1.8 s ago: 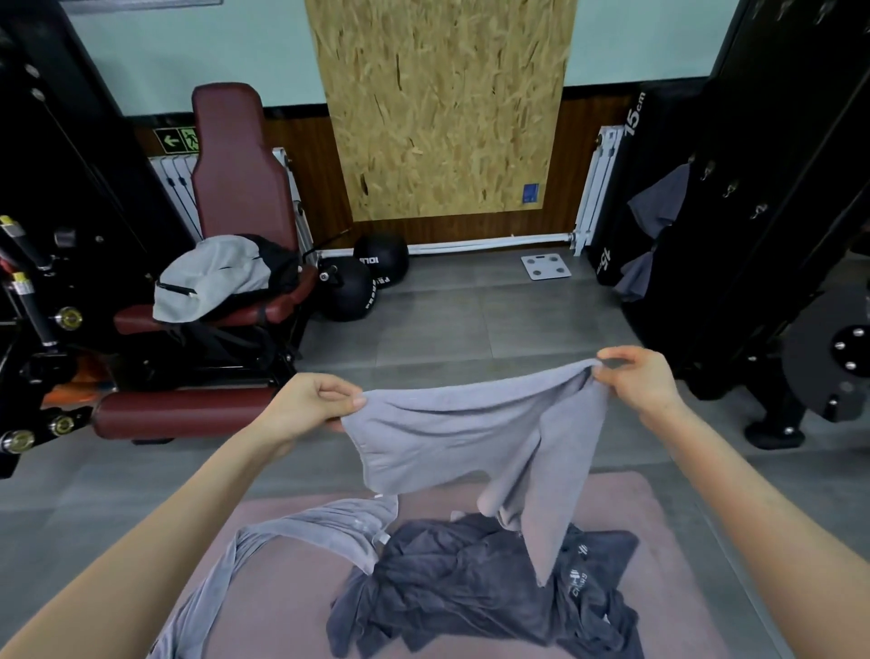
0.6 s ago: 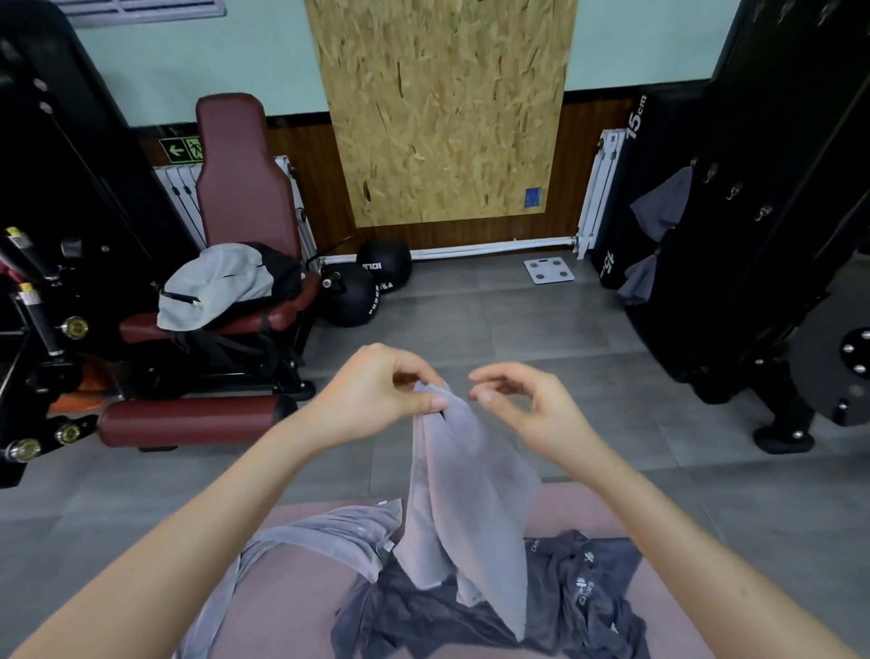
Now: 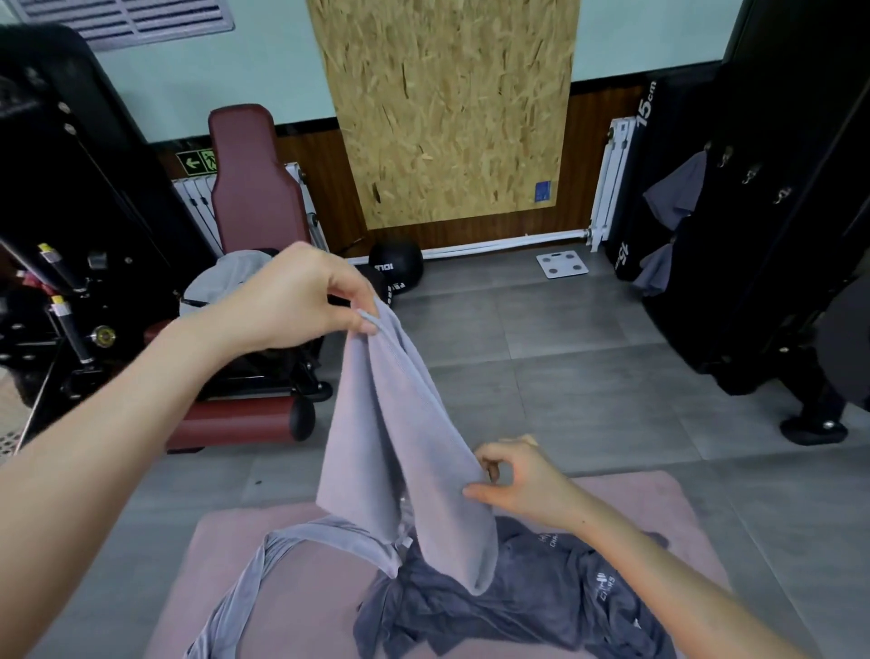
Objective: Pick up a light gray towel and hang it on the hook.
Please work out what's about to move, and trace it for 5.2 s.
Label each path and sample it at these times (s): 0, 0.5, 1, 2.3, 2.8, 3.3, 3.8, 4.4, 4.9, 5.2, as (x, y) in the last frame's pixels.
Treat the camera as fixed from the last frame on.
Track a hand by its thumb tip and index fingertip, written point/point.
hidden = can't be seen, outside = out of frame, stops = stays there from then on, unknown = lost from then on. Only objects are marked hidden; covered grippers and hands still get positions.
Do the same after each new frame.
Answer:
light gray towel: (405, 442) (357, 433) (441, 489) (451, 485) (459, 505) (462, 465) (443, 526) (433, 499) (409, 478) (403, 474)
left hand: (376, 330)/(367, 322) (259, 300)/(249, 299) (289, 416)/(288, 413) (280, 430)/(290, 427) (296, 407)/(298, 418) (348, 425)/(353, 426) (431, 420)/(423, 444) (430, 440)/(419, 427) (395, 418)/(386, 405) (349, 417)/(342, 400)
right hand: (460, 488)/(474, 483) (497, 514)/(500, 505) (598, 459)/(595, 456) (605, 458)/(626, 437) (618, 392)/(615, 385) (574, 422)/(567, 411) (448, 443)/(460, 415) (474, 461)/(449, 404) (506, 488)/(478, 450) (486, 447)/(499, 439)

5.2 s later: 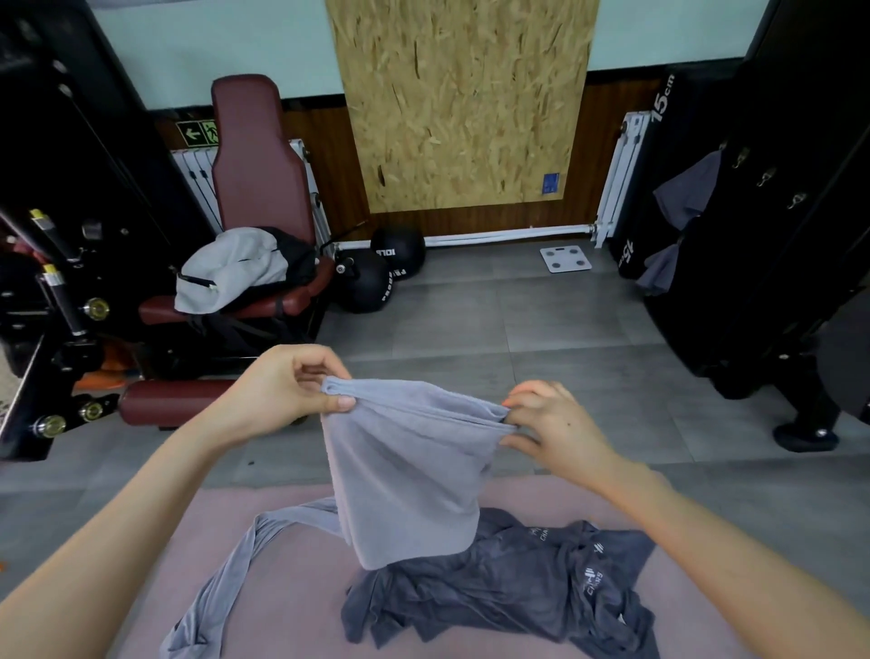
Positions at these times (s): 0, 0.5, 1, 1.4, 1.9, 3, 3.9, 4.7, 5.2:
light gray towel: (411, 469) (455, 463) (461, 426) (434, 413) (500, 436) (484, 461) (521, 456) (638, 337) (624, 237)
left hand: (358, 408)/(351, 389) (348, 414)/(330, 404) (352, 315)/(344, 323) (370, 242)/(391, 257) (358, 335)/(382, 356) (402, 428)/(411, 418) (476, 394)/(485, 374) (591, 299)/(589, 291) (586, 215)/(585, 213)
right hand: (495, 444)/(508, 436) (520, 403)/(508, 365) (567, 295)/(558, 267) (542, 422)/(532, 415) (560, 366)/(550, 371) (536, 401)/(514, 369) (619, 412)/(624, 401) (716, 324)/(712, 308) (674, 225)/(675, 212)

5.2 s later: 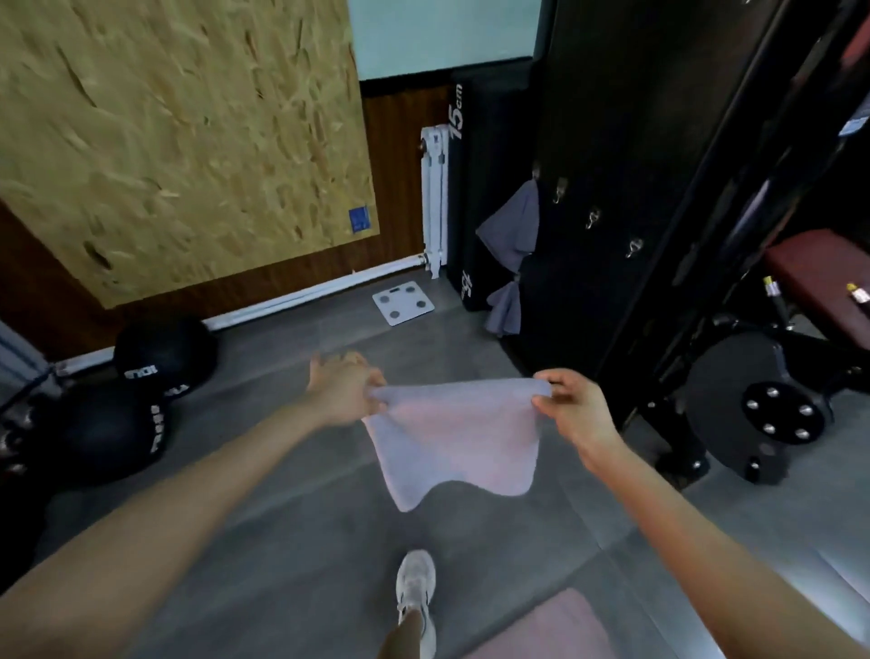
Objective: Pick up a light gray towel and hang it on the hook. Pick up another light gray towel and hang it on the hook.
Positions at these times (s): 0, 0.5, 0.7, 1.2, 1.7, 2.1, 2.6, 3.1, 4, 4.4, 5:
light gray towel: (458, 435) (476, 277) (491, 250) (518, 189) (517, 190) (529, 193) (531, 196) (526, 203) (537, 183) (562, 185) hidden
left hand: (383, 397)/(384, 382) (422, 282)/(422, 279) (444, 271)/(440, 271) (510, 197)/(534, 179) (536, 197)/(527, 206) (556, 201)/(549, 201) (557, 192)/(547, 202) (559, 200)/(558, 205) (559, 187)/(559, 187) (626, 250)/(622, 247) outside
right hand: (534, 403)/(529, 379) (515, 243)/(508, 226) (520, 221)/(513, 206) (530, 194)/(518, 187) (539, 197)/(544, 190) (556, 196)/(562, 195) (561, 201)/(560, 207) (559, 203)/(555, 211) (574, 209)/(570, 210) (608, 277)/(599, 280) (762, 624)/(744, 597)

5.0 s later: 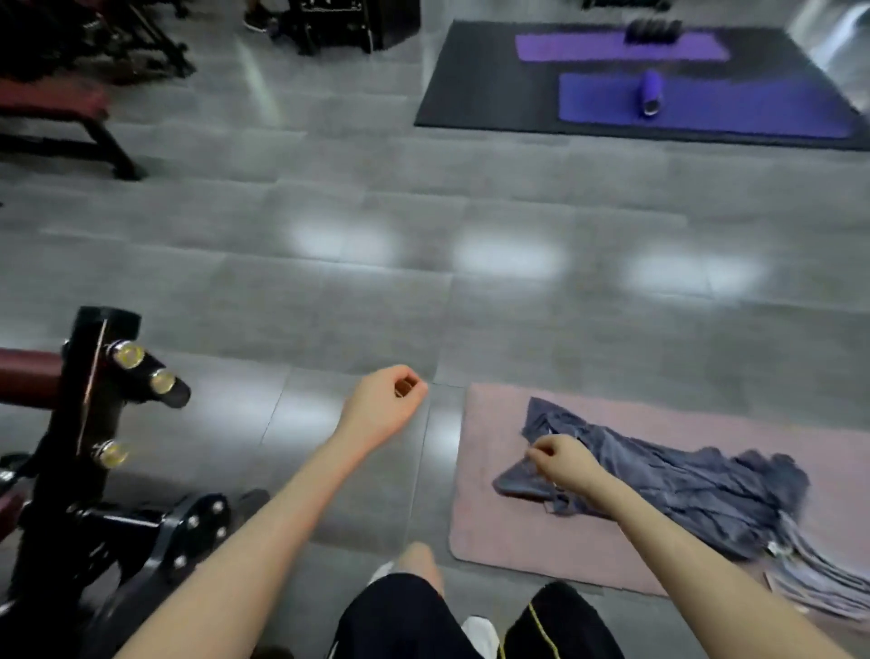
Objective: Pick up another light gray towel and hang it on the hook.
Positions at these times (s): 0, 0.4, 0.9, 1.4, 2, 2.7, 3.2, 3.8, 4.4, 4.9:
light gray towel: (822, 577) (822, 577) (822, 577) (822, 577) (822, 577) outside outside outside outside outside
left hand: (423, 384)/(424, 393) (491, 206)/(492, 210) (623, 173)/(620, 176) (796, 168)/(788, 171) outside (849, 476)/(855, 484) outside outside outside outside
right hand: (532, 453)/(538, 472) (591, 327)/(587, 337) (679, 290)/(671, 286) (809, 283)/(801, 278) (861, 394)/(862, 382) (796, 512)/(790, 528) outside outside outside outside

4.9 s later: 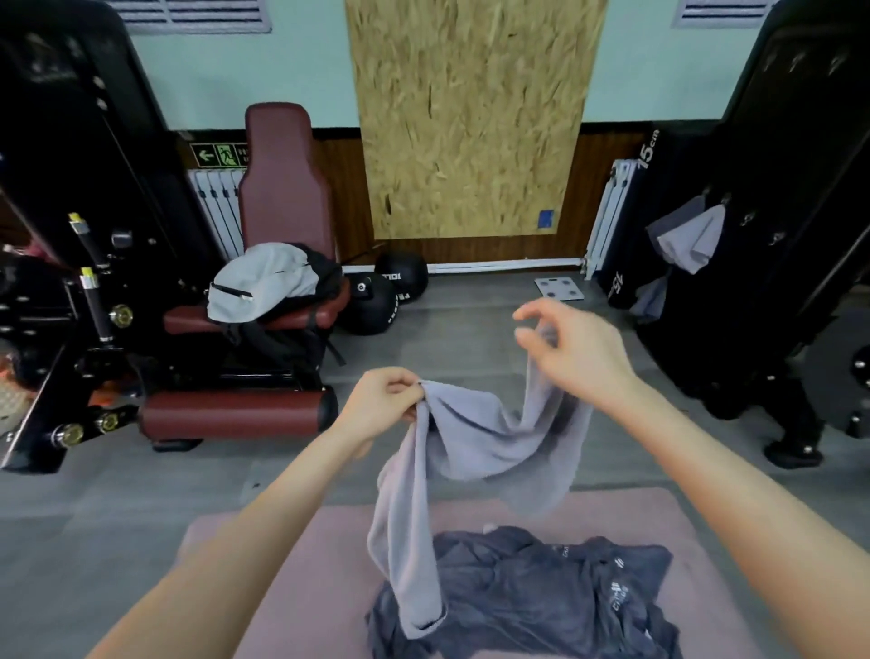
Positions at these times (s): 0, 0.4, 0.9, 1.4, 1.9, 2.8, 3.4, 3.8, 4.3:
light gray towel: (469, 448) (498, 487) (588, 444) (602, 463) (539, 513) (600, 448) (542, 496) (571, 476) (585, 471)
left hand: (420, 392)/(425, 395) (520, 376)/(527, 379) (531, 437)/(531, 424) (555, 404)/(572, 400) (580, 425)/(565, 406) (509, 402)/(509, 407) (567, 427)/(561, 408) (541, 460)/(527, 455) (513, 422)/(513, 422)
right hand: (520, 327)/(514, 316) (529, 379)/(538, 384) (633, 338)/(646, 347) (660, 388)/(645, 349) (585, 378)/(590, 387) (658, 358)/(653, 339) (584, 390)/(586, 394) (608, 376)/(610, 380) (632, 396)/(642, 403)

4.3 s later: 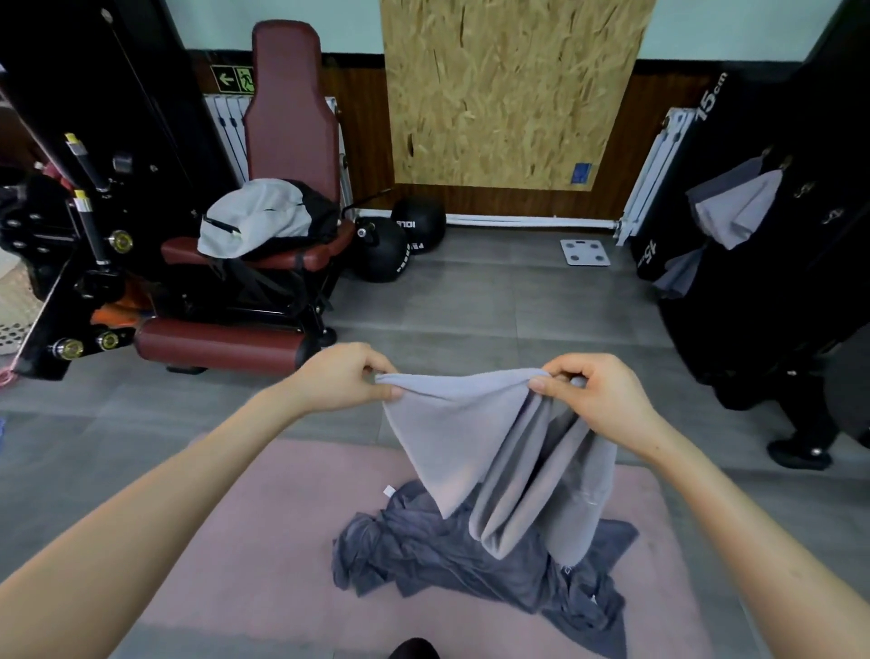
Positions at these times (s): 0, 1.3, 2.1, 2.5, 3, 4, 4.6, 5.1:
light gray towel: (500, 448) (451, 478) (454, 445) (437, 416) (453, 432) (429, 416) (416, 441) (419, 438)
left hand: (403, 392)/(403, 393) (401, 316)/(420, 299) (438, 354)/(433, 347) (349, 324)/(347, 320) (377, 323)/(374, 308) (433, 318)/(437, 291) (416, 332)/(420, 303) (408, 333)/(410, 302)
right hand: (529, 381)/(534, 390) (502, 411)/(493, 390) (497, 439)/(512, 430) (545, 411)/(563, 412) (493, 362)/(493, 367) (461, 340)/(460, 328) (422, 354)/(442, 346) (433, 366)/(440, 365)

